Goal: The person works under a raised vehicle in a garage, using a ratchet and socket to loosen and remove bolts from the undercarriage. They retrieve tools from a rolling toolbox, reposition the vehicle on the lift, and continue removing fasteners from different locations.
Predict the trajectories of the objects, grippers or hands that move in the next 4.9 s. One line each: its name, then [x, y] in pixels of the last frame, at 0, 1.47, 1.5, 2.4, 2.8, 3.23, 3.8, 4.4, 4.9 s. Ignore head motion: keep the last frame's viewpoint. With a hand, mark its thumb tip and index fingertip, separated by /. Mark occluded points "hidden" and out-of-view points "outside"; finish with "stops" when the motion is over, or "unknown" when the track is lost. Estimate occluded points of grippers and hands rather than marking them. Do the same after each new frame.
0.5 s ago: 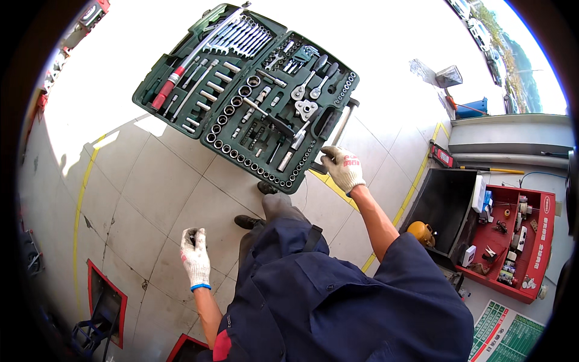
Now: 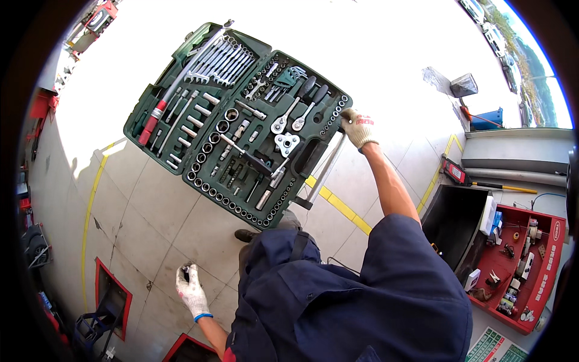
short dark socket adapter: [185, 272] [202, 284] [205, 285] [207, 309] [192, 301] [195, 294] [203, 279] [215, 250] [226, 223]
small chrome socket: hidden hidden hidden hidden hidden hidden hidden [302, 145] [236, 211]
left hand: [192, 265]/[191, 266] [203, 282]/[195, 278] [205, 282]/[197, 278] [209, 301]/[200, 298] [196, 294]/[186, 289] [198, 285]/[190, 281] [210, 273]/[200, 267] [222, 246]/[212, 233] [236, 231]/[222, 214]
right hand: [342, 119]/[342, 114] [264, 125]/[264, 119] [263, 125]/[263, 119] [339, 109]/[340, 100] [341, 113]/[338, 104] [336, 114]/[337, 105] [337, 114]/[337, 105] [314, 141]/[310, 140] [244, 209]/[240, 208]

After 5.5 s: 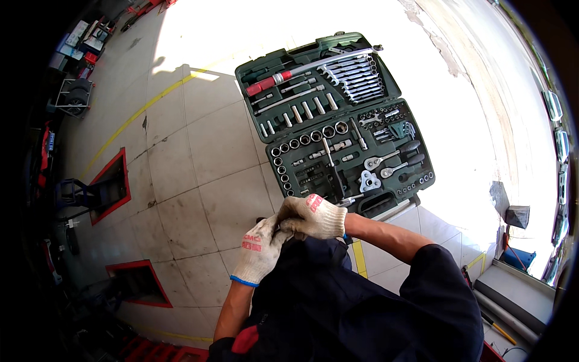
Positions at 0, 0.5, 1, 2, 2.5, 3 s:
short dark socket adapter: [232, 258] [195, 283] [171, 299] [113, 303] [82, 313] hidden
small chrome socket: [235, 253] [191, 278] [167, 296] [112, 304] [81, 315] hidden
steel extension bar: [298, 85] [263, 105] [219, 134] [117, 302] [82, 310] hidden
left hand: [287, 229]/[281, 218] [191, 280]/[187, 267] [157, 300]/[159, 290] [107, 304]/[106, 298] [82, 316]/[79, 309] [92, 323]/[90, 318]
right hand: [285, 224]/[285, 219] [300, 86]/[299, 85] [219, 149]/[221, 153] [124, 305]/[119, 299] [87, 308]/[83, 305] unknown

